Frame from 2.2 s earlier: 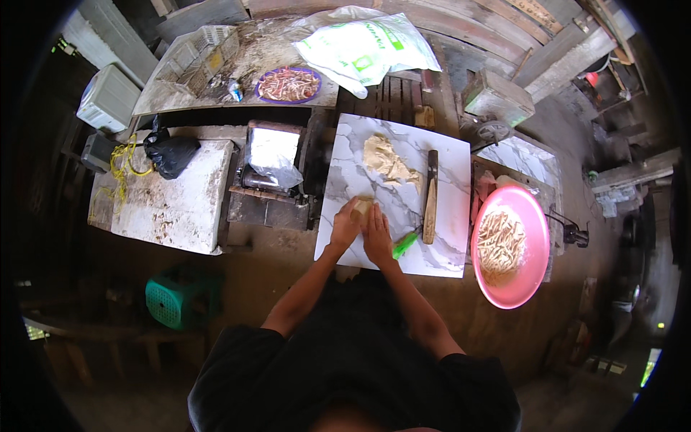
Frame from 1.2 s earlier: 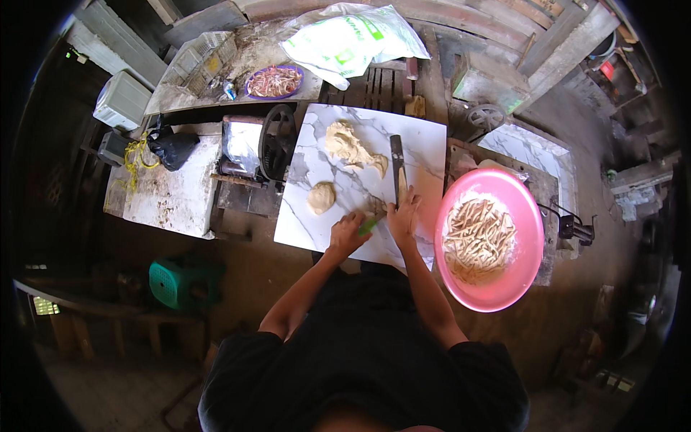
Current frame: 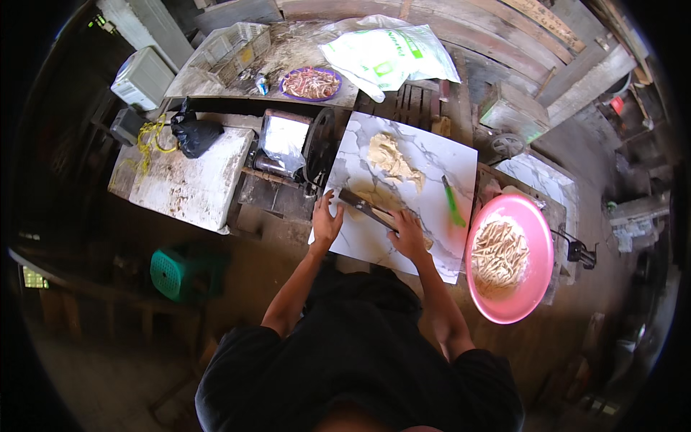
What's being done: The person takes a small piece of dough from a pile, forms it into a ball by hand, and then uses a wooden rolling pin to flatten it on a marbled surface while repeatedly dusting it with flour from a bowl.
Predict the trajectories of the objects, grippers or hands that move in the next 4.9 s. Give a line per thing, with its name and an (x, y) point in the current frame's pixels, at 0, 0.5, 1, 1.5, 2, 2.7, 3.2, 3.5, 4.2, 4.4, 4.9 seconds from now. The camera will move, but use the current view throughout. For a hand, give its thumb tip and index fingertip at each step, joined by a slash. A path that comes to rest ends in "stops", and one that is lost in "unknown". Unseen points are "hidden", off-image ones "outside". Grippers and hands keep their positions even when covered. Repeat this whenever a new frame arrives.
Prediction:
small piece of dough: (362, 192) (383, 200) (381, 209) (373, 210) (370, 207) (359, 203) (364, 203) (364, 216) (362, 224) (362, 217) (363, 224)
wooden rolling pin: (383, 218) (398, 219) (395, 231) (393, 231) (393, 228) (390, 229) (392, 228) (393, 227) (397, 225) (392, 232) (393, 229)
left hand: (342, 207)/(335, 196) (375, 209)/(374, 200) (376, 202)/(375, 200) (363, 202)/(364, 201) (359, 200)/(360, 198) (351, 204)/(349, 189) (358, 211)/(356, 191) (365, 199)/(364, 178) (368, 191)/(364, 172) (360, 214)/(359, 193) (361, 208)/(360, 187)
right hand: (391, 238)/(392, 217) (390, 214)/(395, 208) (379, 228)/(384, 219) (369, 234)/(372, 226) (368, 228)/(372, 219) (366, 222)/(373, 205) (368, 221)/(376, 203) (372, 211)/(380, 194) unknown

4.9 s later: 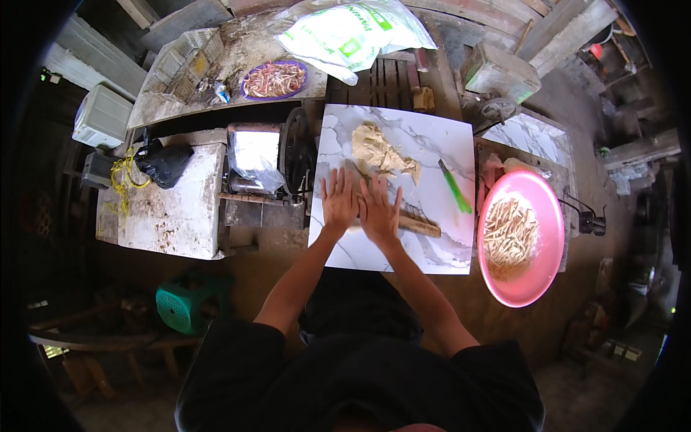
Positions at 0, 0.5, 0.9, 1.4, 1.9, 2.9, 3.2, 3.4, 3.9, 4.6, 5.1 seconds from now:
wooden rolling pin: (392, 220) (393, 216) (394, 210) (395, 210) (392, 222) (391, 222) (393, 215) (395, 207) (394, 207) (395, 210) (391, 233)
left hand: (353, 194)/(347, 172) (352, 195)/(347, 173) (356, 181)/(349, 155) (358, 176)/(349, 151) (354, 205)/(346, 179) (353, 207)/(345, 182) (356, 191)/(346, 168) (358, 175)/(348, 153) (357, 177)/(344, 154) (357, 179)/(345, 156) (352, 216)/(339, 190)
right hand: (362, 204)/(365, 184) (360, 202)/(362, 182) (363, 186)/(366, 166) (363, 183)/(367, 162) (357, 208)/(361, 187) (356, 209)/(360, 188) (359, 191)/(364, 171) (363, 175)/(368, 154) (362, 177)/(369, 156) (363, 181)/(370, 159) (352, 221)/(357, 200)

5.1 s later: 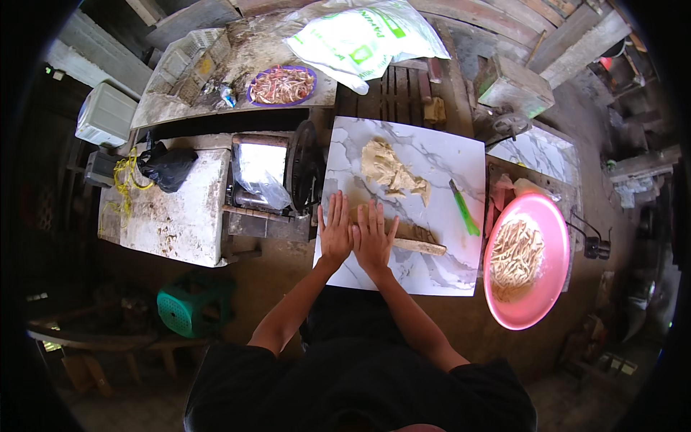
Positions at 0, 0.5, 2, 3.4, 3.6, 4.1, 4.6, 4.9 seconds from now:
small piece of dough: (355, 213) (361, 228) (359, 207) (359, 218) (355, 194) (365, 197) (360, 194) (367, 199)
wooden rolling pin: (395, 242) (398, 225) (397, 232) (398, 212) (393, 214) (391, 206) (388, 224) (391, 227)
left hand: (356, 224)/(345, 197) (362, 201)/(354, 175) (359, 215)/(347, 188) (360, 191)/(349, 169) (352, 204)/(342, 180) (348, 194)/(344, 182) (340, 197)/(337, 191) (350, 191)/(343, 171)
right hand: (356, 229)/(362, 208) (361, 212)/(368, 191) (359, 218)/(367, 196) (363, 190)/(371, 168) (354, 205)/(362, 184) (387, 198)/(392, 189) (386, 211)/(389, 215) (383, 212)/(384, 206)

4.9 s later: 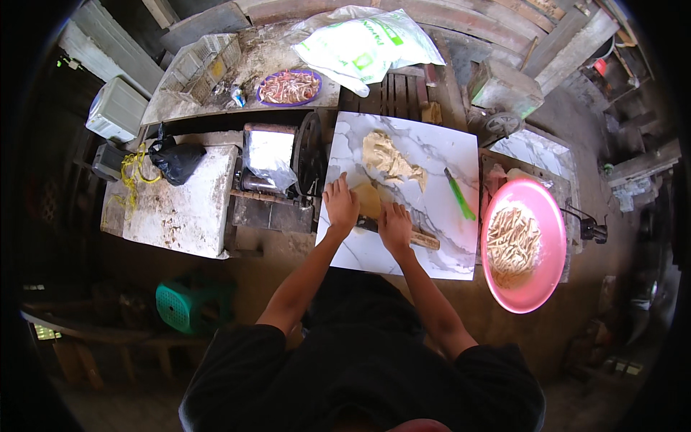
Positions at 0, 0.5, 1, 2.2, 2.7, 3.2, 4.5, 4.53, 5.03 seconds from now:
small piece of dough: (367, 204) (364, 217) (366, 226) (366, 222) (366, 219) (368, 213) (369, 227) (369, 227) (376, 221)
wooden rolling pin: (391, 232) (391, 244) (394, 244) (393, 247) (391, 246) (396, 228) (396, 229) (397, 226) (398, 237)
left hand: (350, 196)/(343, 177) (349, 214)/(340, 195) (355, 201)/(341, 183) (357, 212)/(346, 193) (359, 213)/(348, 196) (354, 197)/(354, 189) (363, 203)/(359, 181) (364, 198)/(360, 177) (364, 220)/(363, 196)
right hand: (382, 217)/(384, 212) (377, 231)/(380, 208) (382, 223)/(386, 197) (378, 224)/(388, 201) (378, 225)/(389, 203) (386, 216)/(389, 212) (387, 214)/(395, 193) (390, 208)/(399, 187) (386, 232)/(394, 214)

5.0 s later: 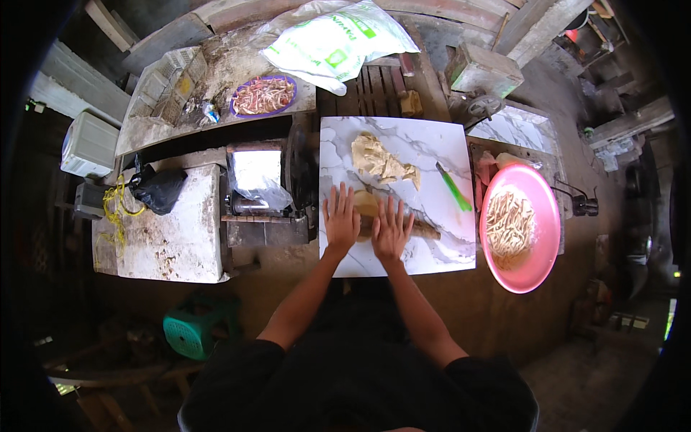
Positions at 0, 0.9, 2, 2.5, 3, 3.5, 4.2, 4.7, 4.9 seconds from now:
small piece of dough: (366, 214) (353, 219) (352, 218) (348, 218) (342, 217) (373, 215) (375, 228) (356, 224) (362, 230)
wooden rolling pin: (390, 227) (381, 210) (378, 222) (376, 223) (369, 231) (373, 255) (364, 259) (365, 263) (359, 264)
left hand: (354, 214)/(350, 191) (346, 183)/(338, 164) (347, 205)/(340, 185) (344, 202)/(338, 183) (336, 229)/(334, 214) (368, 217)/(369, 214) (378, 218)/(391, 207) (390, 224)/(402, 206) (369, 225)/(384, 212)
right hand: (377, 224)/(383, 205) (366, 191)/(371, 170) (357, 212)/(362, 189) (353, 211)/(360, 189) (354, 241)/(361, 224) (364, 248)/(375, 247) (367, 243)/(390, 237) (383, 242)/(403, 237) (361, 242)/(381, 236)

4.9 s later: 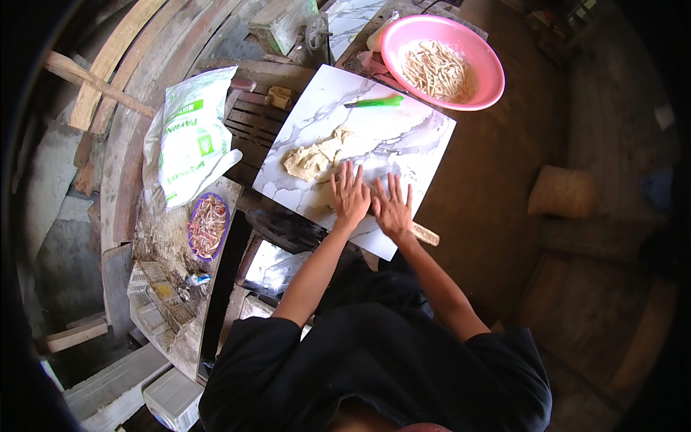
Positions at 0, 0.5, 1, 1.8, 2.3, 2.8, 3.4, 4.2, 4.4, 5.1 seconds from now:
wooden rolling pin: (393, 217) (403, 206) (396, 216) (400, 212) (394, 219) (387, 227) (387, 218) (394, 207) (390, 218) (392, 211)
left hand: (364, 189)/(359, 170) (377, 169)/(371, 152) (368, 191)/(365, 173) (379, 170)/(374, 151) (367, 188)/(366, 170) (357, 199)/(354, 177) (356, 198)/(346, 179) (367, 185)/(360, 166) (360, 199)/(353, 178) (365, 183)/(358, 168)
right hand: (375, 204)/(379, 184) (390, 178)/(397, 158) (381, 198)/(388, 177) (390, 179)/(400, 158) (377, 197)/(385, 174) (365, 209)/(373, 188) unknown

